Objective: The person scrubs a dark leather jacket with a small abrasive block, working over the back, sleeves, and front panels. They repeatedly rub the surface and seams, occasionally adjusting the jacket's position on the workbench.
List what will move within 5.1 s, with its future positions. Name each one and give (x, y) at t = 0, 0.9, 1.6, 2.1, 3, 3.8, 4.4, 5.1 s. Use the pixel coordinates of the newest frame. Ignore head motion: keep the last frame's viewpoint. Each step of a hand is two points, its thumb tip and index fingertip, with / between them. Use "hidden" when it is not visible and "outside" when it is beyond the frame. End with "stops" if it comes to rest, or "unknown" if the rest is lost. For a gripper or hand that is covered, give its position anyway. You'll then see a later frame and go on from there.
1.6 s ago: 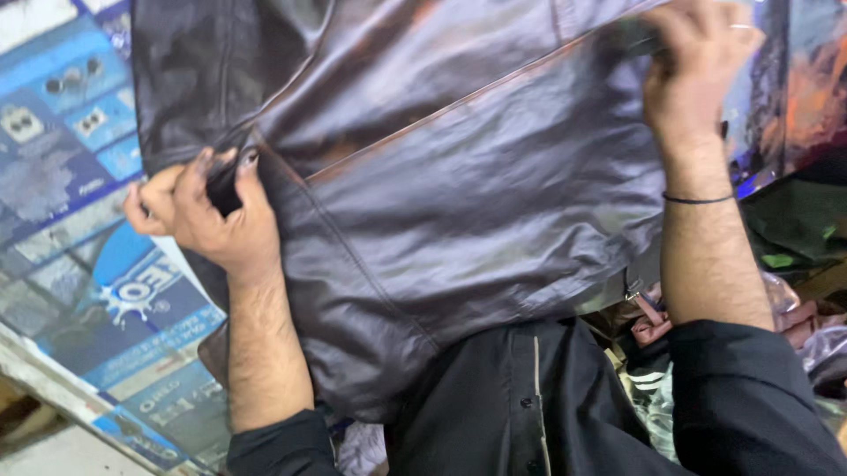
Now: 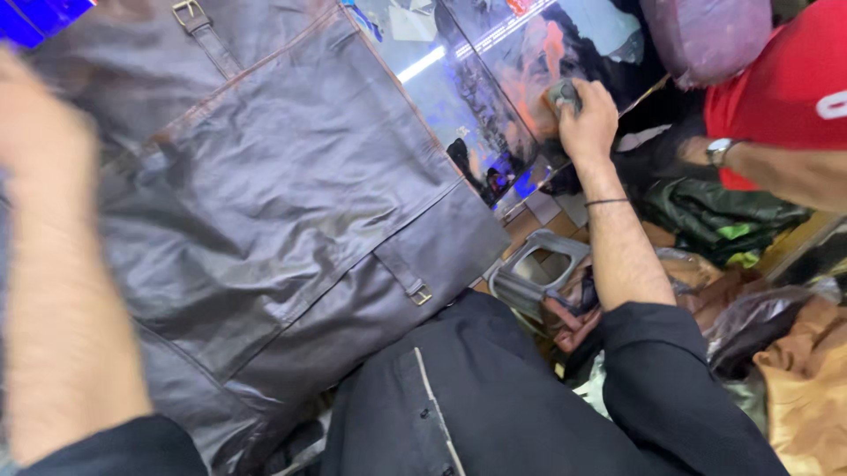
dark brown leather jacket: (245, 165) (176, 235) (170, 245) stops
small gray-green abrasive block with orange stains: (562, 97) (555, 62) (523, 50) (339, 64) (374, 26) (384, 148) (409, 9) (429, 99)
left hand: (68, 121)/(38, 96) (369, 175)/(331, 123) (358, 234)/(342, 194) (281, 213)/(227, 170) (272, 313)/(224, 286) (267, 346)/(219, 333) (375, 342)/(364, 315) (631, 393)/(633, 394)
right hand: (572, 103)/(579, 82) (567, 64)/(554, 52) (514, 52)/(517, 30) (362, 50)/(349, 27) (362, 51)/(357, 37) (393, 142)/(383, 129) (423, 16)/outside (437, 102)/(420, 91)

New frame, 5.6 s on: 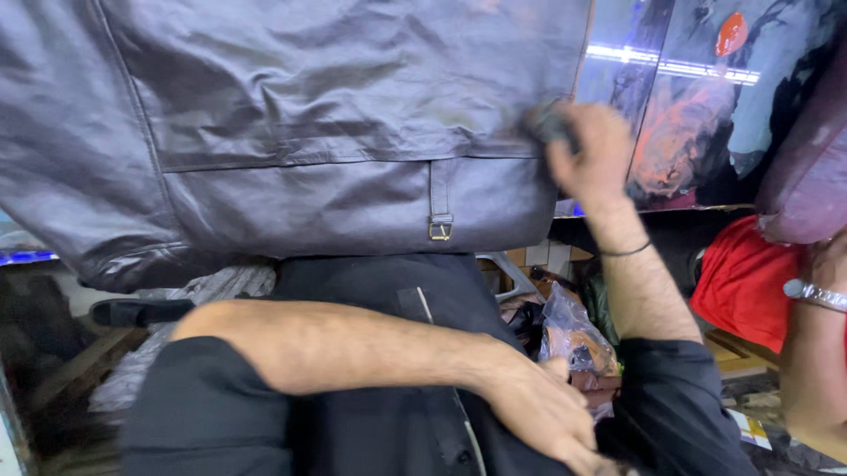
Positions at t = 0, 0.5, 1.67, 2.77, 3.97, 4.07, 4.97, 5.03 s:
small gray-green abrasive block with orange stains: (548, 124) (583, 127) (563, 4) (696, 95) (682, 114) (686, 105) (631, 158) (648, 146)
left hand: outside/(560, 462) (628, 467)/(601, 470) (602, 466)/(587, 463) outside (605, 475)/(566, 468) (591, 473)/(542, 464) outside/(493, 442) outside/(517, 459)
right hand: (553, 139)/(555, 115) (581, 144)/(577, 119) (578, 27)/(579, 2) (690, 93)/(711, 82) (685, 111)/(698, 102) (684, 113)/(699, 98) (632, 164)/(626, 143) (655, 154)/(654, 134)

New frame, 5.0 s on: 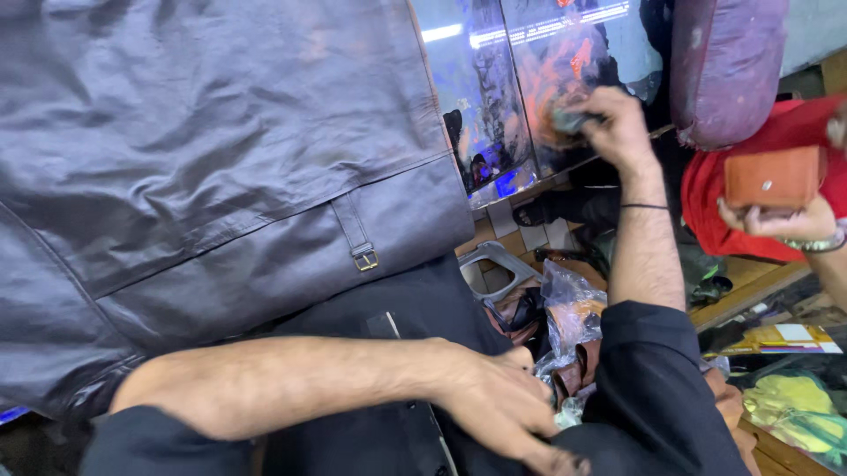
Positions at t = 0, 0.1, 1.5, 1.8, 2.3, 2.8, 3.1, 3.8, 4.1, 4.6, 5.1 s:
dark brown leather jacket: (199, 112) (199, 112) (172, 120) (184, 113) (127, 64) (169, 67) (166, 64) (98, 67) (101, 58) (105, 43) (122, 51)
small gray-green abrasive block with orange stains: (570, 119) (582, 102) (575, 98) (564, 113) (452, 80) (424, 89) (275, 132) (244, 55) (268, 12) (138, 123) outside
left hand: (557, 475)/(508, 441) (588, 471)/(537, 452) (342, 298)/(332, 274) (308, 292)/(305, 281) (335, 299)/(336, 279) (90, 155)/(36, 93) (79, 31)/outside (12, 4)/outside (19, 8)/(6, 1) outside outside
right hand: (575, 124)/(560, 107) (593, 107)/(583, 89) (587, 99)/(584, 90) (578, 123)/(576, 117) (463, 77)/(470, 57) (432, 85)/(441, 71) (284, 131)/(300, 110) (213, 77)/(209, 56) (246, 21)/(255, 3) (171, 117)/(157, 84) outside

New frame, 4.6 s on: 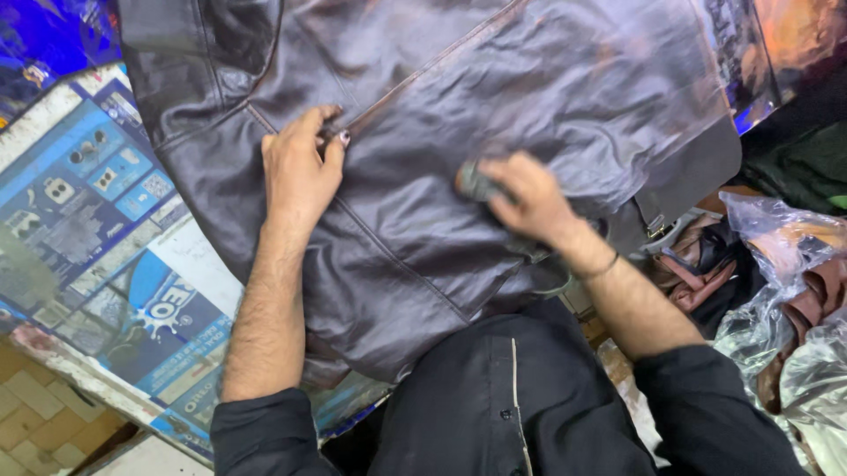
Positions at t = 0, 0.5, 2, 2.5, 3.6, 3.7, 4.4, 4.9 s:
dark brown leather jacket: (437, 119) (451, 123) (456, 120) (451, 128) (469, 121) (468, 115) (480, 118) (451, 89)
small gray-green abrasive block with orange stains: (478, 181) (642, 22) (503, 128) (421, 165) (416, 81) (394, 88) (412, 208) (450, 178)
left hand: (344, 137)/(337, 110) (345, 138)/(337, 114) (318, 251)/(258, 236) (320, 255)/(269, 242) (372, 324)/(337, 323) (385, 328)/(349, 334) (436, 336)/(410, 343) (370, 273)/(337, 290)
right hand: (501, 171)/(495, 148) (631, 22)/outside (505, 136)/(512, 117) (441, 154)/(432, 136) (418, 93)/(409, 72) (399, 104)/(389, 81) (418, 194)/(389, 191) (470, 175)/(445, 166)

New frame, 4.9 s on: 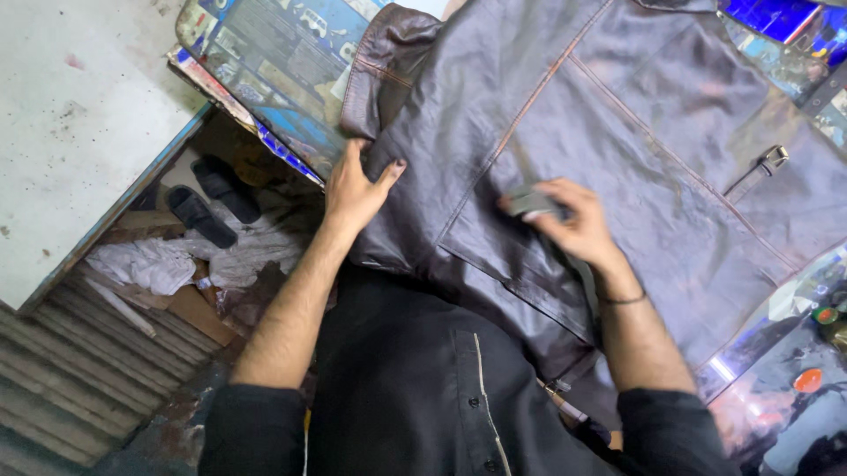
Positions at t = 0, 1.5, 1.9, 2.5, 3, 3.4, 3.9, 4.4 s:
dark brown leather jacket: (609, 172) (604, 173) (592, 177) (596, 198) (594, 200) (572, 201) (563, 203) (580, 211)
small gray-green abrasive block with orange stains: (529, 204) (651, 48) (562, 177) (563, 141) (441, 242) (408, 273) (440, 238) (535, 161)
left hand: (401, 167)/(363, 141) (384, 179)/(363, 162) (386, 203)/(361, 174) (383, 207)/(364, 175) (379, 209)/(361, 176) (378, 211)/(357, 179) stops
right hand: (540, 219)/(538, 195) (626, 55)/(649, 49) (549, 188)/(564, 181) (565, 152)/(574, 134) (459, 249)/(458, 227) (430, 276)/(427, 249) (455, 255)/(452, 228) (528, 182)/(532, 163)

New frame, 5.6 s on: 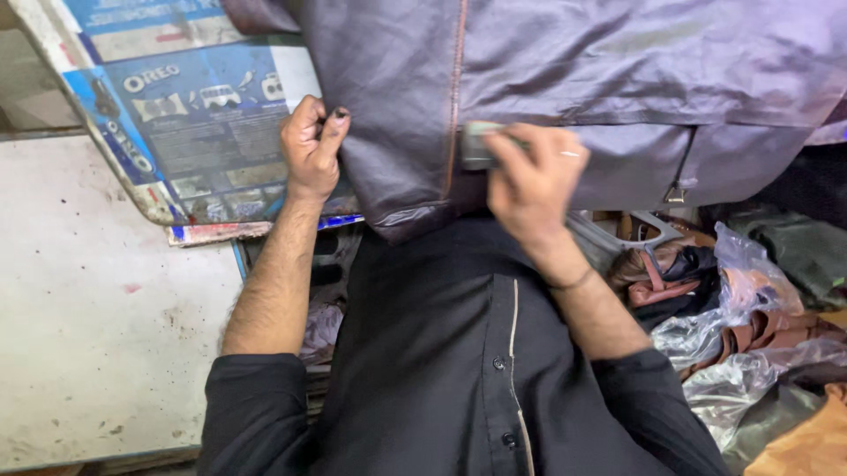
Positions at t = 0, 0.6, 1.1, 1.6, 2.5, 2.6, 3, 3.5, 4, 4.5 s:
dark brown leather jacket: (582, 59) (590, 59) (585, 57) (582, 46) (590, 45) (586, 43) (570, 42) (517, 41) (525, 32) (524, 42)
small gray-green abrasive block with orange stains: (482, 144) (544, 133) (653, 131) (705, 151) (639, 150) (662, 151) (652, 133) (733, 175) (773, 157) (657, 151)
left hand: (341, 106)/(325, 130) (346, 109)/(326, 132) (350, 109)/(328, 116) (506, 138)/(524, 138) (480, 119)/(531, 116) (484, 121)/(530, 118) (483, 121)/(525, 117) (510, 140)/(517, 142) (501, 141)/(519, 146) (508, 145)/(526, 150)
right hand: (510, 163)/(500, 141) (565, 149)/(555, 130) (659, 156)/(668, 125) (704, 171)/(723, 141) (638, 155)/(661, 136) (657, 152)/(689, 132) (671, 150)/(667, 121) (732, 190)/(754, 165) (764, 170)/(768, 142) (688, 167)/(682, 145)

